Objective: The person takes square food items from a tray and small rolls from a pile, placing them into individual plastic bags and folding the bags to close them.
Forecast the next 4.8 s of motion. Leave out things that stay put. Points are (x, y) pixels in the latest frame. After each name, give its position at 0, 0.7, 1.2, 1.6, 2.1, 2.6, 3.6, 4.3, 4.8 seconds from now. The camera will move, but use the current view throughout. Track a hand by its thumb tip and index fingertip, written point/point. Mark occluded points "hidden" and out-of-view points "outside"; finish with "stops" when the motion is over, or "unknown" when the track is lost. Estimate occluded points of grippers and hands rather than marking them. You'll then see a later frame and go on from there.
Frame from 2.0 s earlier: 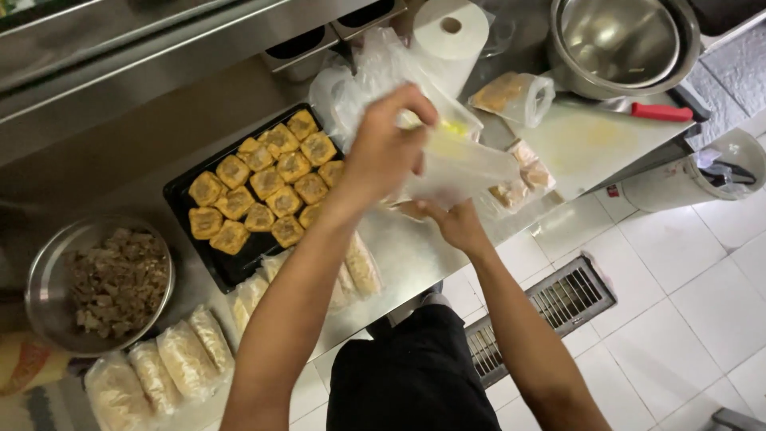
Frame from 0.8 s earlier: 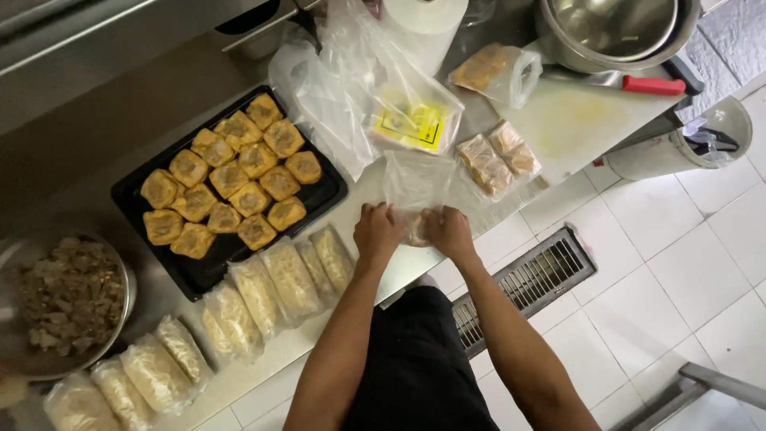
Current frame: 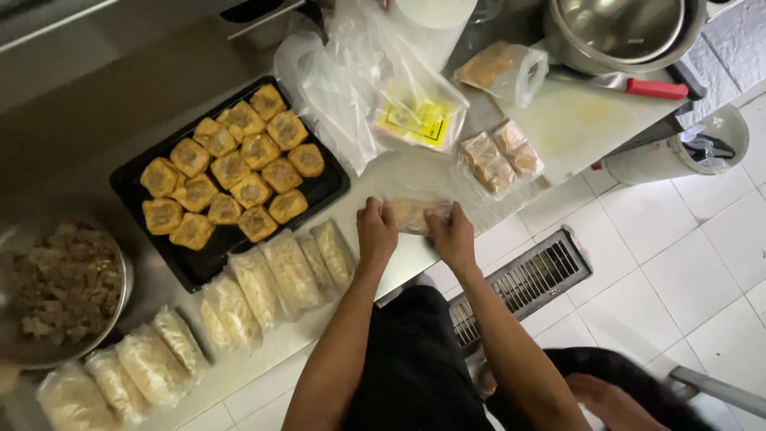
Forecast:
clear plastic bag with tofu squares: (416, 214) (421, 235) (438, 237) (450, 225) (463, 172) (465, 181) stops
clear plastic bag: hidden hidden hidden hidden hidden hidden (326, 192) (321, 284) (364, 267)
left hand: (386, 208)/(383, 217) (390, 201)/(388, 204) (425, 185)/(415, 197) (433, 175)/(424, 182) (441, 166)/(440, 162) (381, 226)/(378, 218) (313, 166)/(319, 166) (328, 244)/(335, 254) (356, 231)/(329, 204)
right hand: (426, 215)/(439, 220) (426, 222)/(428, 222) (457, 224)/(441, 232) (453, 223)/(451, 218) (461, 200)/(469, 191) (381, 178)/(394, 148) (336, 240)/(342, 228) (353, 238)/(342, 212) (393, 229)/(397, 228)

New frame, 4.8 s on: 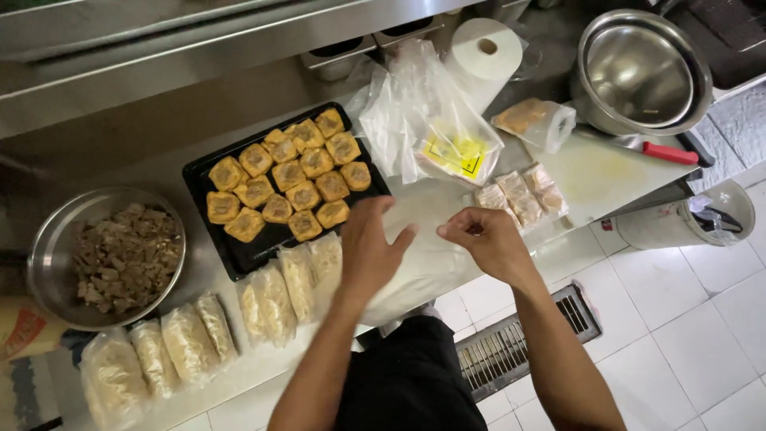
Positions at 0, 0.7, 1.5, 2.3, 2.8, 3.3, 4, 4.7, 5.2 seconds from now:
clear plastic bag: (413, 263) (459, 230) (455, 269) (425, 249) (422, 265) (411, 262) (425, 253) (402, 250) (411, 244)
square stuffed fried tofu: (333, 214) (333, 214) (333, 214) (333, 214) (333, 214) (333, 214) (333, 214) (330, 211) (345, 197)
left hand: (415, 227)/(393, 202) (432, 232)/(428, 238) (428, 259)/(424, 258) (394, 264)/(398, 261) (391, 255)/(397, 257) (385, 253)/(369, 252) (412, 272)/(412, 264) (392, 264)/(397, 250) (399, 258)/(402, 243)
right hand: (445, 231)/(447, 231) (485, 249)/(507, 259) (482, 252)/(485, 269) (452, 258)/(458, 257) (451, 244)/(436, 247) (444, 281)/(448, 278) (425, 277)/(435, 275) (338, 222)/(328, 199) (350, 206)/(349, 180)

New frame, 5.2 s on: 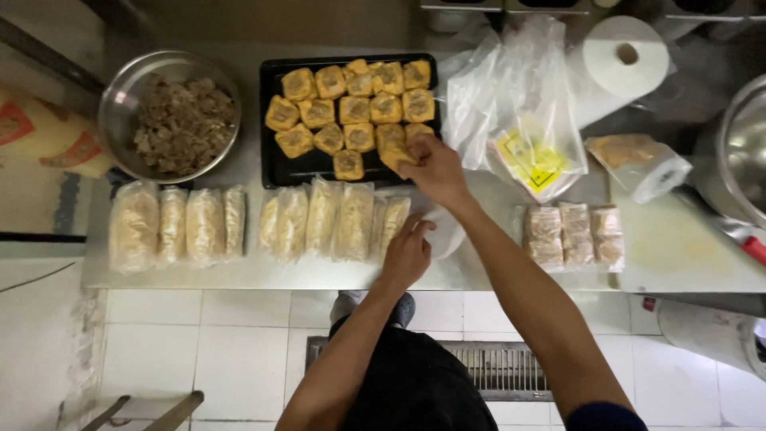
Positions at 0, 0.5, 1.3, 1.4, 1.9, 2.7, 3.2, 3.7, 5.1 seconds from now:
clear plastic bag: (443, 233) (481, 234) (431, 233) (471, 232) (445, 241) (431, 233) (416, 233) (433, 233) (491, 238)
square stuffed fried tofu: (399, 159) (479, 241) (469, 222) (468, 220) (454, 220) (432, 220) (420, 216) (448, 221) hidden
square stuffed fried tofu: (348, 165) (348, 165) (348, 165) (348, 165) (385, 164) (424, 242) (407, 237) (421, 226) hidden
left hand: (424, 242)/(434, 229) (458, 252)/(472, 230) (450, 267)/(455, 260) (459, 264)/(465, 262) (445, 259)/(460, 245) (434, 273)/(457, 250) (411, 265)/(405, 256) (416, 266)/(414, 267) (479, 234)/(472, 231)
right hand: (400, 170)/(411, 144) (479, 241)/(490, 240) (449, 210)/(453, 209) (381, 180)/(396, 180) (371, 179)/(402, 181) (435, 252)/(437, 265) (421, 243)/(415, 252) (423, 248)/(435, 255) (509, 225)/(508, 216)

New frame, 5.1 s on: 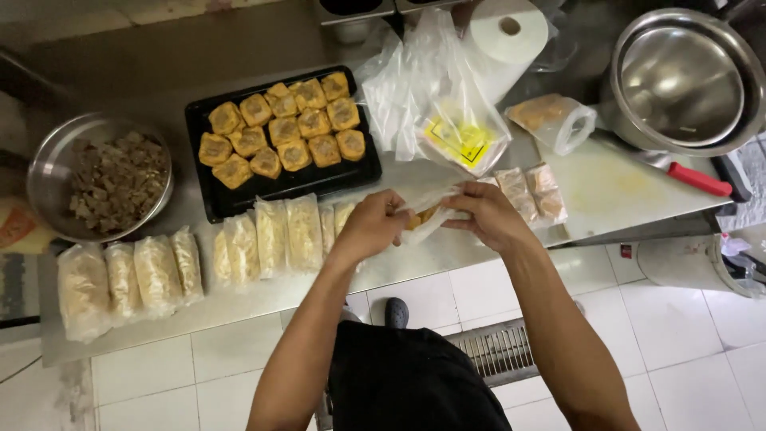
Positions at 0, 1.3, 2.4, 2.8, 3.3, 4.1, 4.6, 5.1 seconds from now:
clear plastic bag: (426, 217) (433, 213) (419, 245) (413, 220) (419, 220) (423, 227) (468, 211) (458, 201)
left hand: (411, 215)/(407, 215) (400, 188)/(413, 196) (397, 242)/(404, 234) (396, 225)/(392, 228) (397, 229)/(396, 197) (398, 213)/(400, 214) (449, 196)/(440, 193) (445, 188)/(454, 189)
right hand: (438, 200)/(438, 193) (445, 243)/(449, 197) (426, 260)/(426, 239) (431, 243)/(427, 229) (439, 236)/(433, 228) (439, 222)/(439, 225) (456, 242)/(456, 243) (443, 236)/(447, 230)

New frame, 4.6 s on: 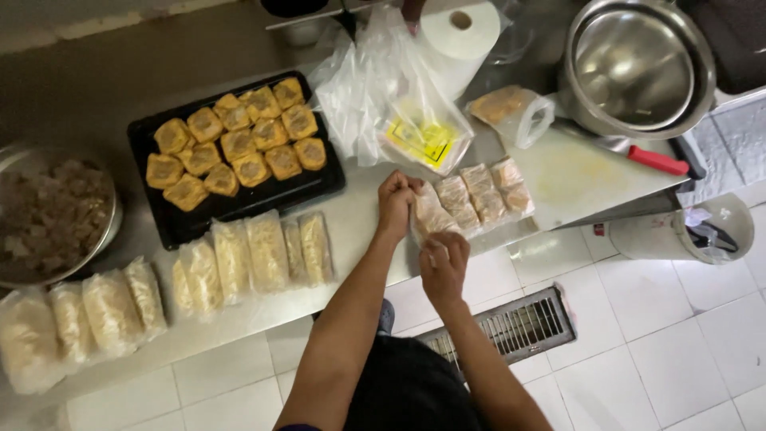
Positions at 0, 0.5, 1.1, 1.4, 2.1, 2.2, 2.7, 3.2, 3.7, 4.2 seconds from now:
clear plastic bag: hidden hidden (401, 150) (384, 239) (372, 244) (375, 241) (391, 231) (376, 238) (408, 241) (390, 235)
left hand: (414, 198)/(404, 195) (410, 190)/(420, 190) (349, 200)/(356, 206) (387, 207)/(382, 192) (350, 234)/(361, 202) (352, 231)/(364, 200) (382, 223)/(373, 211) (418, 255)/(412, 223) (414, 250)/(394, 248) (369, 234)/(372, 233)
right hand: (424, 245)/(423, 246) (411, 239)/(416, 232) (409, 191)/(413, 193) (396, 299)/(403, 270) (422, 230)/(430, 230) (426, 226)/(434, 220) (426, 218)/(427, 217) (410, 246)/(406, 249) (401, 258)/(424, 252) (392, 256)/(408, 258)

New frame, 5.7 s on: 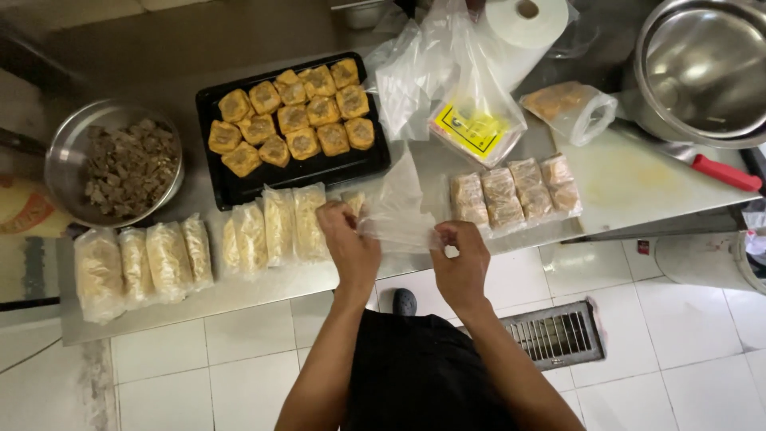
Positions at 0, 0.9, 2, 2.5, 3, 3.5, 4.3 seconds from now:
clear plastic bag: (399, 213) (400, 224) (393, 221) (404, 214) (369, 191) (391, 207) (391, 228)
left hand: (361, 211)/(354, 216) (382, 219)/(379, 199) (366, 228)/(358, 211) (388, 243)/(382, 233) (370, 240)/(367, 225) (378, 242)/(371, 200) (365, 237)/(359, 242)
right hand: (435, 234)/(438, 229) (440, 206)/(442, 199) (393, 254)/(385, 258) (396, 240)/(414, 244) (383, 203)/(380, 188) (394, 211)/(400, 166) (416, 215)/(429, 236)

